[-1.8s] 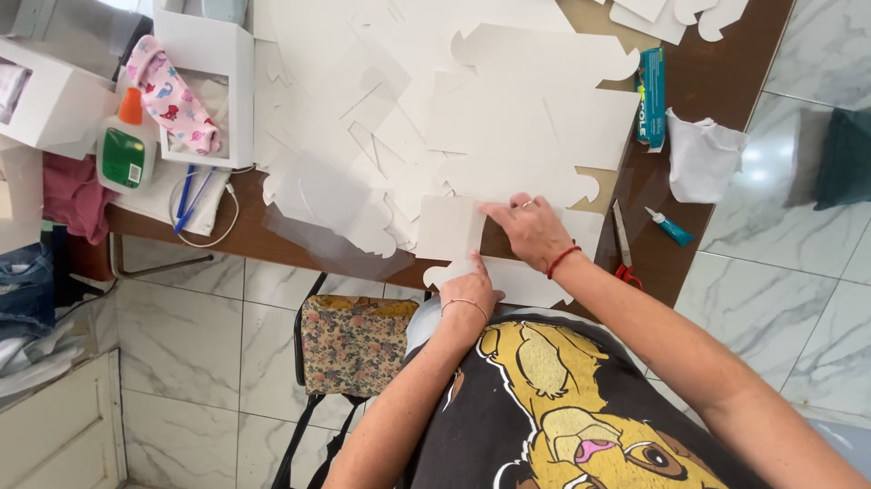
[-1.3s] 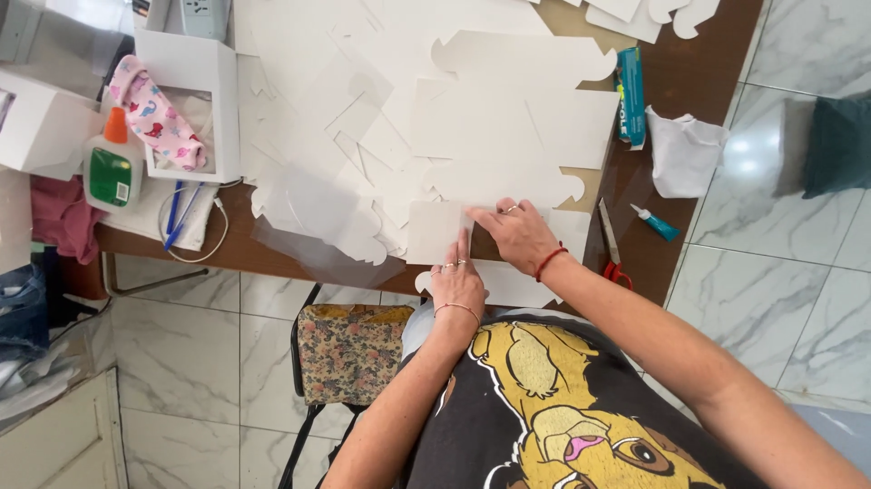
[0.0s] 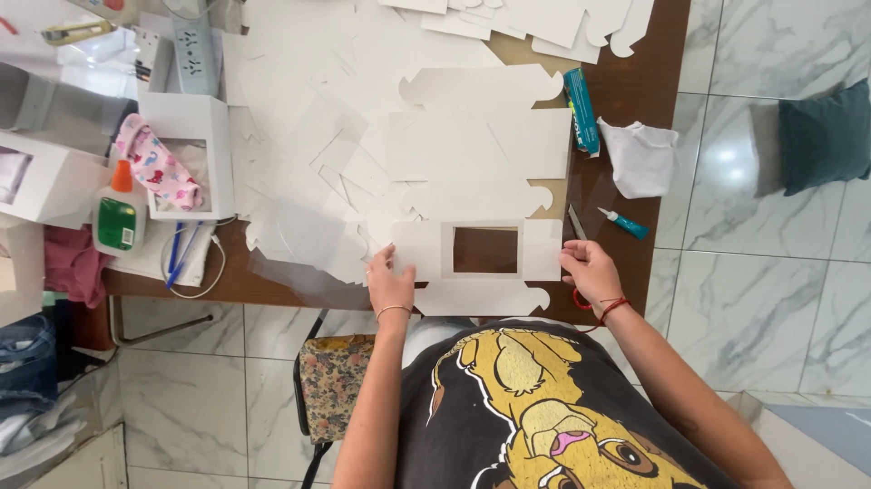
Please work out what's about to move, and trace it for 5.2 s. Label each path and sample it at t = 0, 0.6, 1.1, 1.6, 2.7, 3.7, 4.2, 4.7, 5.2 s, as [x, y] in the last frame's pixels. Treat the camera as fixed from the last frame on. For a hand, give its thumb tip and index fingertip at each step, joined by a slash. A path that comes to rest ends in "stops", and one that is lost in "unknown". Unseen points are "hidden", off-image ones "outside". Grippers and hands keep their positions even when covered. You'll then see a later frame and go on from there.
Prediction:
white die-cut box template with window: [479, 187] [475, 188] [477, 187] [363, 63] [346, 0] stops
white die-cut box template with window: hidden hidden hidden hidden [402, 113] [565, 210] [506, 183] [482, 182] [482, 182]
clear plastic window sheet: hidden hidden hidden hidden hidden hidden hidden [310, 253] [310, 278]
left hand: [413, 273]/[392, 251] [408, 273]/[382, 248] [414, 254]/[401, 258] [285, 196]/[284, 192] [377, 257]/[377, 251] [391, 276]/[320, 227] [414, 260]/[397, 244] [280, 251]/[256, 251] [301, 320]/[301, 321]
right hand: [559, 258]/[567, 246] [542, 248]/[531, 232] [555, 250]/[565, 237] [549, 247]/[550, 235] [464, 151]/[483, 148] [733, 209]/[739, 184] [595, 158]/[603, 155] [551, 176]/[555, 157] [526, 243]/[524, 224]

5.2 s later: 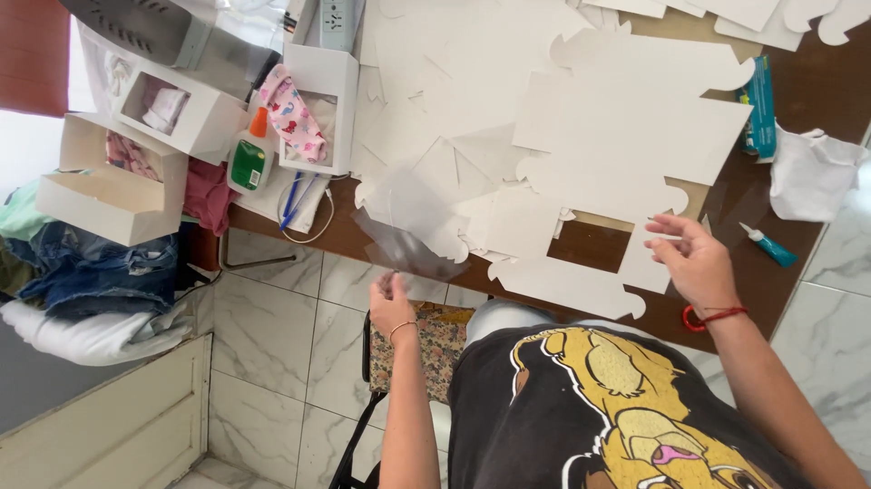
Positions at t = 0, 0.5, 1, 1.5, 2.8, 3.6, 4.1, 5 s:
clear plastic window sheet: [408, 238] [412, 230] [596, 232] [587, 227] [616, 183] [642, 140] [659, 151] [678, 164]
red-handled scissors: [700, 296] [700, 296] [700, 296] [700, 296] [722, 268] [730, 303] [701, 286] [711, 282]
left hand: [396, 276]/[394, 276] [380, 265]/[378, 255] [556, 229]/[555, 214] [546, 229]/[538, 218] [586, 210]/[578, 192] [592, 177]/[579, 173] [611, 190]/[596, 181] [626, 198]/[615, 189]
right hand: [653, 241]/[654, 220] [649, 269]/[647, 246] [625, 251]/[632, 246] [618, 244]/[629, 243] [681, 304]/[710, 280] [685, 335]/[694, 320] [666, 326]/[662, 303] [664, 310]/[673, 302]

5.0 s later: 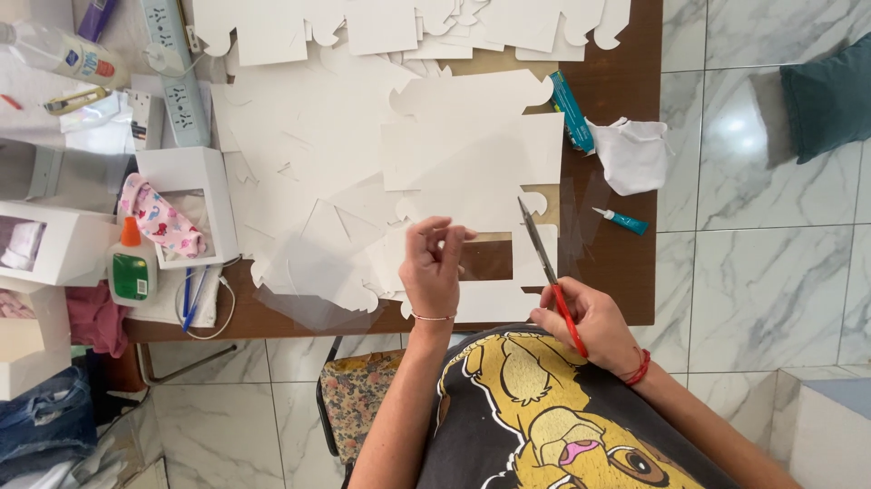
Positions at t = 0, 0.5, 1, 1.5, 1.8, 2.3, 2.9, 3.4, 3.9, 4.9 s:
clear plastic window sheet: [490, 190] [509, 199] [529, 217] [521, 239] [505, 235] [477, 239] [475, 257] stops
red-handled scissors: [553, 280] [563, 269] [580, 261] [591, 259] [598, 261] [594, 265] [587, 270] stops
left hand: [460, 229]/[449, 223] [489, 235]/[478, 229] [518, 243]/[509, 236] [539, 251]/[530, 245] [522, 247]/[516, 243] [488, 261]/[472, 259] [462, 269]/[450, 269] [440, 273]/[433, 278] [438, 274]/[429, 281] [452, 280]/[432, 261]
right hand: [531, 314]/[538, 303] [541, 300]/[546, 295] [553, 285]/[559, 282] [565, 279]/[571, 276] [576, 287]/[586, 280] [595, 296]/[606, 273] [507, 264]/[511, 254] [508, 263]/[518, 253] stops

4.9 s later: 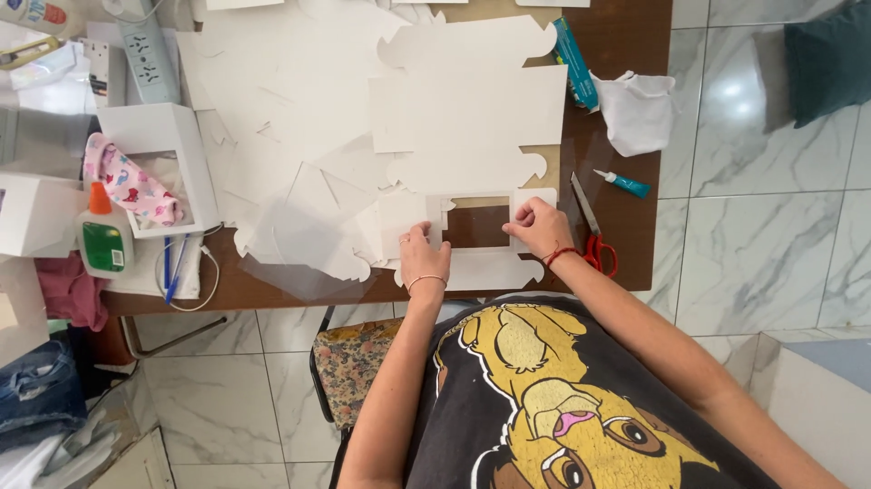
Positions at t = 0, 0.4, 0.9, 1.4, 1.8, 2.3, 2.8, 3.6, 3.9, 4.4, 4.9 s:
clear plastic window sheet: [474, 223] [475, 224] [475, 223] [474, 225] [462, 229] [421, 234] [425, 244] [423, 244] [419, 246] [414, 247] [407, 247]
small teal glue tube: [625, 183] [625, 183] [625, 183] [625, 183] [621, 183] [593, 184] [590, 188] [553, 203] [535, 201] [530, 205] [529, 233]
left hand: [448, 247]/[427, 228] [448, 245]/[424, 227] [453, 244]/[429, 222] [447, 241]/[424, 223] [467, 249]/[419, 212] [446, 250]/[406, 217] [433, 253]/[402, 230] [416, 266]/[397, 227] [406, 267]/[400, 241] [418, 269]/[384, 246] [412, 275]/[381, 248]
right hand: [506, 230]/[519, 221] [505, 230]/[518, 221] [504, 231]/[516, 222] [510, 234]/[513, 222] [615, 195]/[631, 179] [589, 184]/[616, 180] [609, 185]/[612, 183] [546, 212]/[552, 202] [534, 205]/[537, 200] [525, 207]/[527, 206] [524, 235]/[526, 235]

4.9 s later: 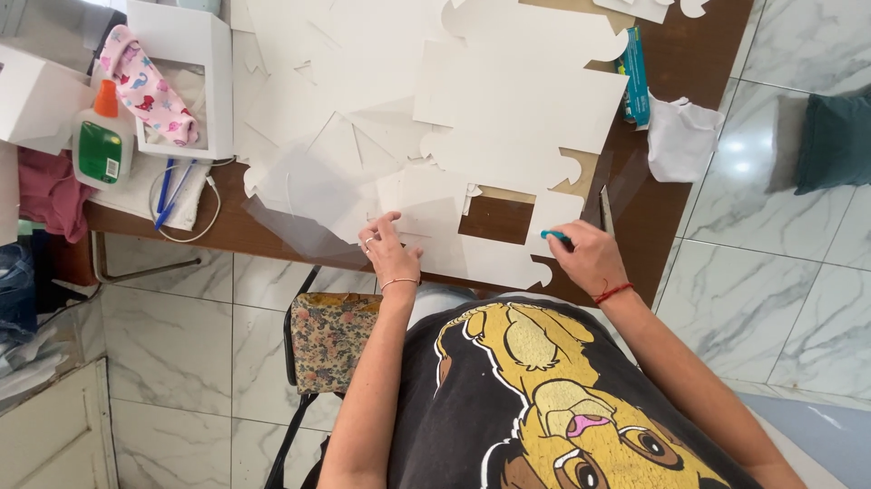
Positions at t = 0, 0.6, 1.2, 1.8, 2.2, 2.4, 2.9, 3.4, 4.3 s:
clear plastic window sheet: [422, 224] [397, 215] [396, 219] [400, 216] [398, 216] [399, 215] [400, 212] [400, 212] [409, 209]
small teal glue tube: [554, 235] [540, 239] [478, 240] [538, 252] [467, 233] [469, 218] [466, 229] [494, 183] [571, 197]
left hand: [421, 254]/[396, 220] [368, 239]/[376, 241] [397, 237]/[407, 244] stops
right hand: [547, 236]/[549, 237] [535, 241]/[535, 239] [476, 241]/[477, 241] [534, 253]/[536, 252] [466, 235]/[466, 231] [469, 221]/[468, 218] [464, 231]/[463, 229] [490, 184]/[491, 184] [568, 200]/[568, 194]

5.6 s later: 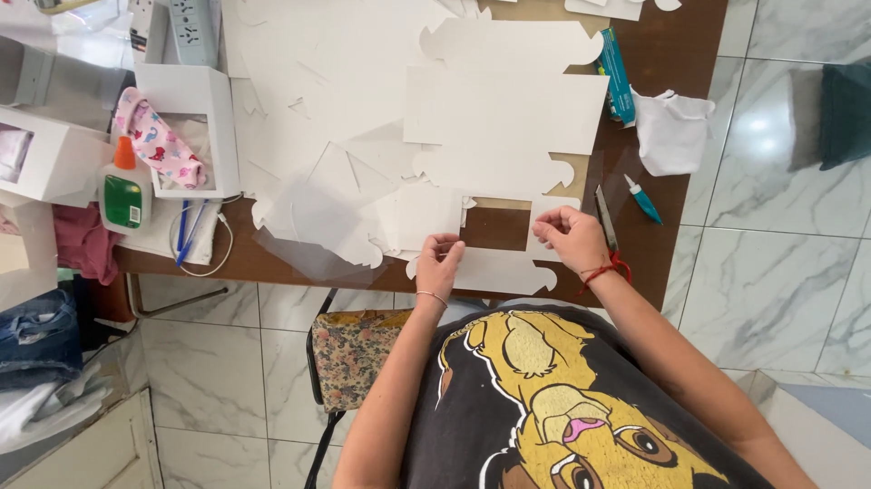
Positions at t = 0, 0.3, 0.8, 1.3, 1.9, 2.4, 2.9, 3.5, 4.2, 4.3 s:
left hand: [462, 243]/[455, 238] [460, 245]/[452, 242] [461, 243]/[444, 248] [460, 244]/[442, 249] [460, 244]/[441, 249] [465, 228]/[463, 208] [455, 230]/[462, 202] stops
right hand: [535, 227]/[539, 222] [531, 221]/[537, 216] [531, 220]/[539, 210] [528, 218]/[549, 210] [528, 219]/[547, 212] [484, 225]/[473, 211] [532, 214]/[515, 195] [551, 261]/[534, 249] [502, 247]/[486, 248] [518, 250]/[505, 250]

